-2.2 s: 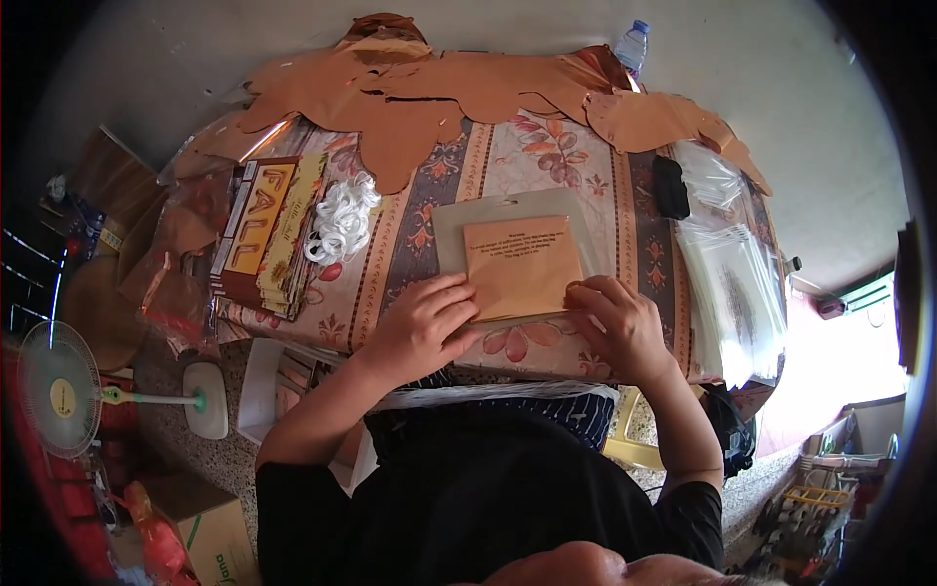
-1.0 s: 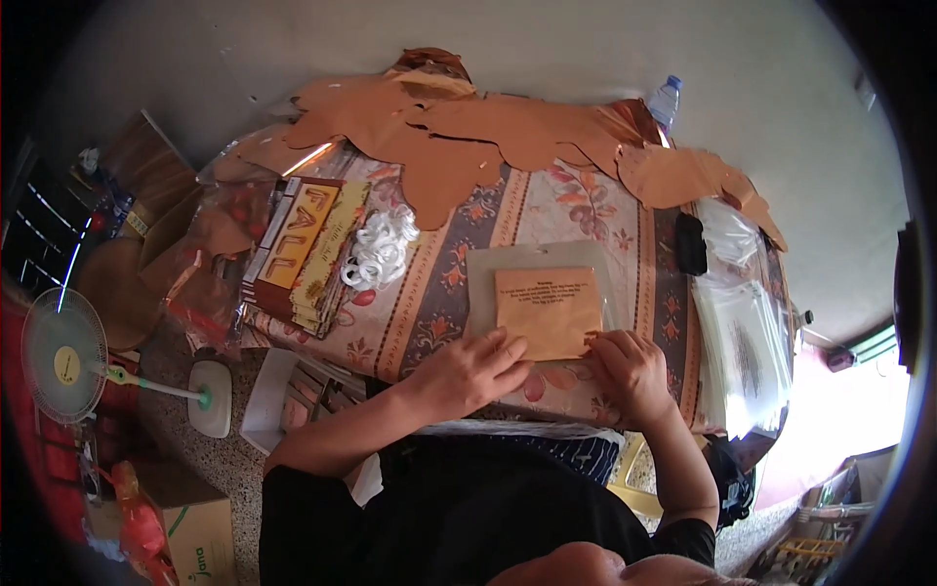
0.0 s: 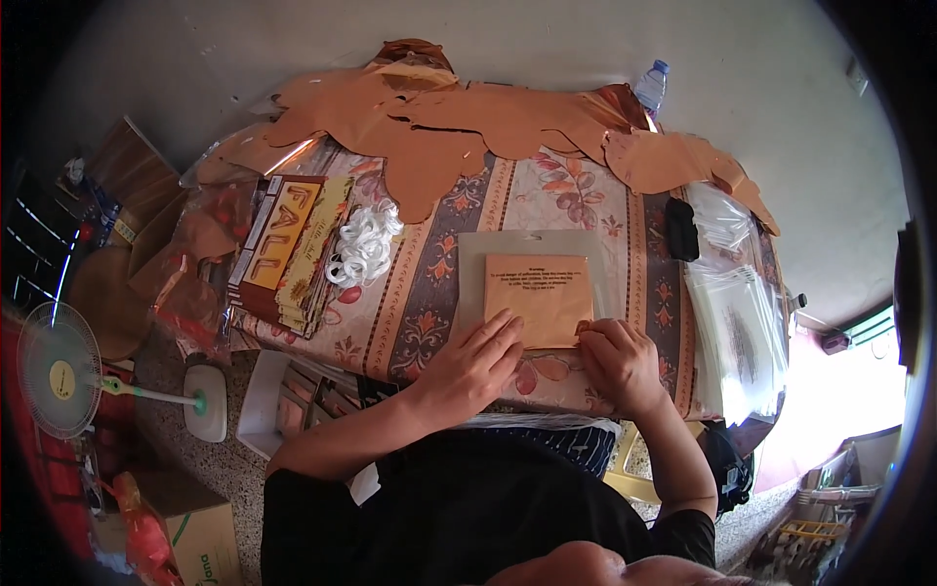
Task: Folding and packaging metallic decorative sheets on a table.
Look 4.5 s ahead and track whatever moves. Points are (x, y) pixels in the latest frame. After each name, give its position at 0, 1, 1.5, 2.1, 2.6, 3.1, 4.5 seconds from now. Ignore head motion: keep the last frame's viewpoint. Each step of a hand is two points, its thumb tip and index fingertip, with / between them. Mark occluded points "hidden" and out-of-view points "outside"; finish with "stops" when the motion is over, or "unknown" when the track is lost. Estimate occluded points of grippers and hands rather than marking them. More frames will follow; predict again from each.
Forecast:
clear packet with folded copper foil and backing card: (533, 293) (527, 296) (524, 299) (524, 305) (523, 310) (523, 308) (484, 316)
left hand: (510, 372)/(516, 343) (492, 399)/(503, 358) (488, 401)/(500, 359) (471, 386)/(478, 375) (474, 364)/(473, 358) (470, 344)/(469, 336) (436, 400)/(439, 401)
right hand: (588, 348)/(587, 339) (600, 353)/(598, 339) (609, 351)/(608, 332) (606, 407)/(613, 376) (610, 362)/(613, 356) (604, 342)/(610, 333) (576, 340)/(588, 338)

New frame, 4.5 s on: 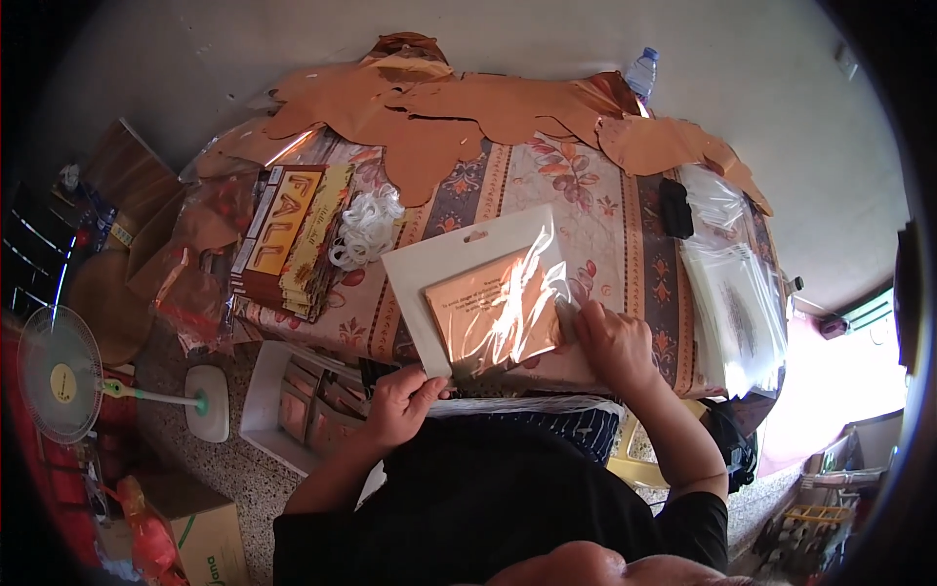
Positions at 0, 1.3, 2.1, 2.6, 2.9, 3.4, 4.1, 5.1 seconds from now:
clear packet with folded copper foil and backing card: (485, 300) (458, 301) (325, 439) (348, 445) (333, 432) hidden hidden hidden
copper foil letter A balloon: (392, 117) (392, 117) (392, 117) (392, 117) (392, 117) (393, 116) (390, 109) (393, 97)
left hand: (442, 380)/(444, 382) (382, 349)/(399, 335) (305, 442)/(308, 429) (335, 427)/(336, 422) (223, 345)/(216, 337) (444, 187)/(433, 177) (422, 157)/(413, 159) (393, 152)/(390, 140)
right hand: (578, 318)/(589, 315) (527, 373)/(521, 363) (538, 322)/(529, 320) (527, 324)/(517, 319) (506, 250)/(500, 227) (461, 167)/(463, 144) (456, 162)/(458, 130) (477, 98)/(478, 105)

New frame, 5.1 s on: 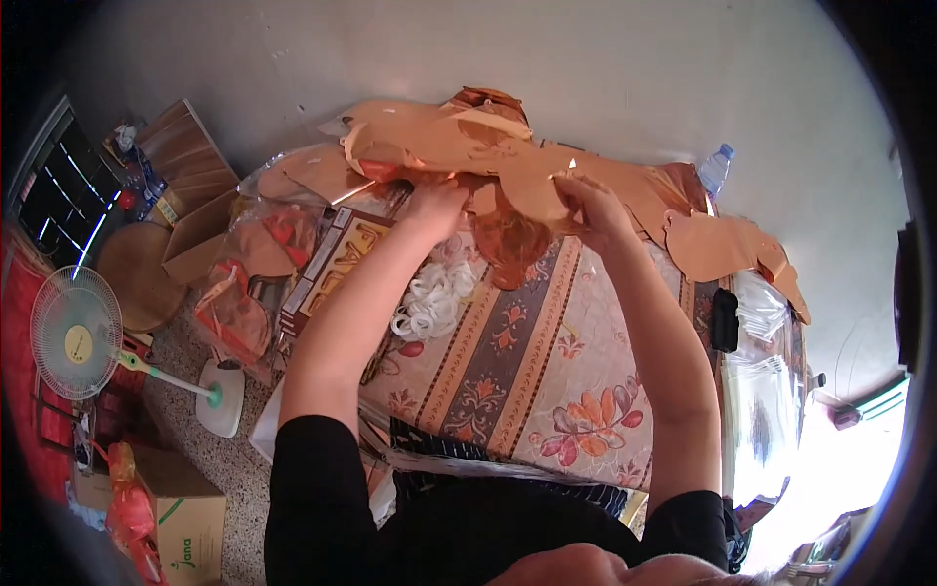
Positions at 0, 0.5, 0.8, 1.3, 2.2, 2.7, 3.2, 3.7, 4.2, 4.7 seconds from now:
copper foil letter A balloon: (471, 155) (513, 229) (558, 321) (557, 315) (562, 340) (560, 348) (563, 349) (557, 348) (553, 352) (550, 351)
left hand: (464, 214)/(462, 200) (400, 164)/(383, 143) (397, 168)/(376, 149) (391, 150)/(381, 147) (442, 193)/(439, 180) (508, 343)/(516, 313) (537, 368)/(544, 332) (537, 369)/(547, 332) stops
right hand: (560, 180)/(560, 187) (624, 304)/(620, 270) (677, 397)/(674, 366) (607, 403)/(616, 360) (604, 423)/(606, 379) (605, 374)/(609, 327) (535, 204)/(541, 188) (542, 195)/(547, 190) (513, 200)/(508, 165) (526, 167)/(529, 167)

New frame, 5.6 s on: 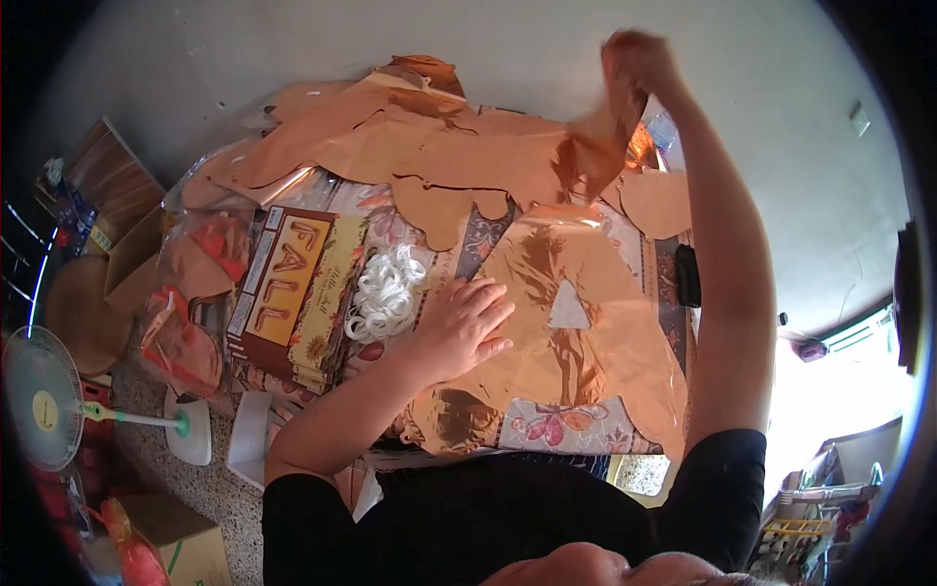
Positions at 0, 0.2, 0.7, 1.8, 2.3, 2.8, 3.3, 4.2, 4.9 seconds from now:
copper foil letter A balloon: (549, 325) (554, 340) (562, 364) (547, 339) stops
copper foil letter L balloon: (611, 129) (639, 126) (628, 249) (628, 310) (619, 314) (619, 314) (622, 318) (622, 316) (624, 309)
left hand: (507, 344)/(511, 307) (511, 346)/(515, 305) (512, 324)/(511, 285) (487, 172)/(472, 153) (439, 176)/(416, 166) (437, 192)/(423, 181) (491, 200)/(473, 184) (411, 193)/(394, 175) (473, 176)/(468, 157)
right hand: (612, 54)/(614, 47) (681, 24)/(677, 18) (603, 290)/(593, 278) (597, 437)/(583, 425) (582, 436)/(577, 422) (575, 439)/(568, 424) (572, 440)/(562, 424) (570, 435)/(557, 423) (565, 442)/(551, 428)

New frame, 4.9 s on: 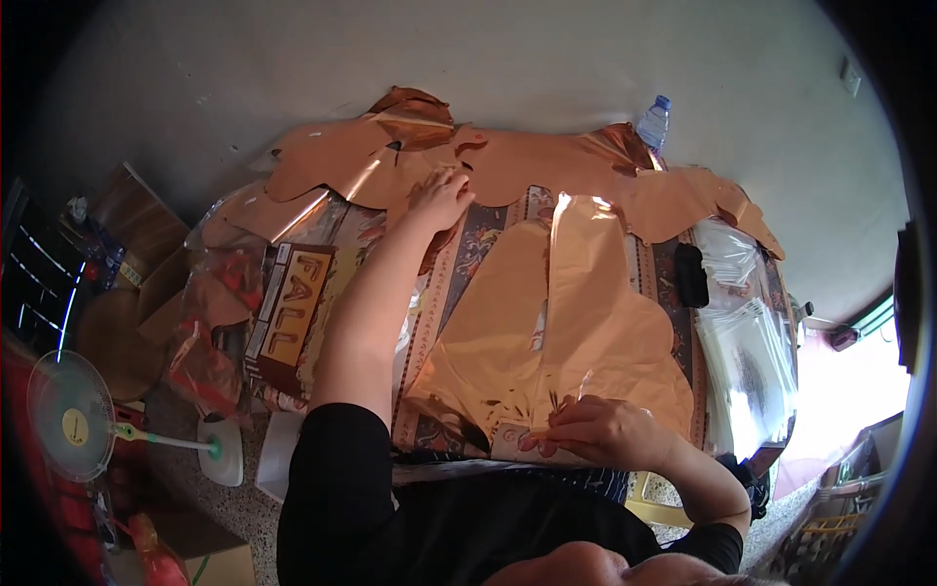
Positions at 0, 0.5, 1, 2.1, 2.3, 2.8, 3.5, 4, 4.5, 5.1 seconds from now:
copper foil letter A balloon: (493, 334) (493, 334) (495, 376) (514, 374) (514, 374) (514, 374) (468, 385) (466, 394) (482, 394) (470, 390)
copper foil letter L balloon: (597, 315) (598, 335) (594, 341) (592, 353) (587, 349) (570, 343) (556, 343) (563, 335) (580, 338) (569, 337)
left hand: (469, 200)/(463, 182) (485, 233)/(480, 211) (520, 317)/(514, 293) (586, 194)/(572, 167) (593, 187)/(586, 159) (513, 291)/(513, 269) (509, 367)/(509, 317) (510, 366)/(512, 317) (517, 347)/(512, 293) (484, 348)/(488, 301)
right hand: (557, 453)/(542, 439) (598, 454)/(573, 413) (556, 350)/(567, 295) (562, 439)/(566, 378) (558, 440)/(561, 378) (527, 391)/(532, 329) (586, 223)/(584, 209) (594, 230)/(598, 208) (526, 327)/(535, 282) (518, 323)/(527, 278)

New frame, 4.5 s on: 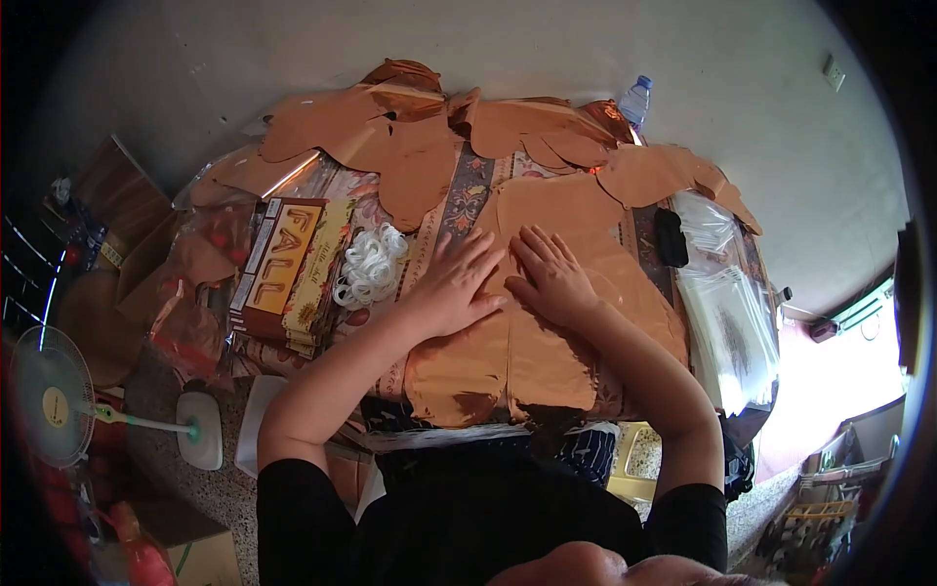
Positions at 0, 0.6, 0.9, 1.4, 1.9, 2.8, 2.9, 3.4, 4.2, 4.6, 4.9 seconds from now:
left hand: (502, 300)/(497, 248) (469, 302)/(472, 257) (490, 270)/(502, 242) (502, 250)/(506, 232) (512, 256)/(508, 231) (511, 262)/(507, 231) (503, 263)/(501, 231) stops
right hand: (510, 282)/(519, 239) (503, 278)/(511, 235) (506, 282)/(516, 241) (518, 276)/(525, 235) (572, 388)/(574, 379) (545, 387)/(546, 324) (560, 350)/(555, 302) (608, 197)/(615, 191) (630, 171)/(641, 177) stops

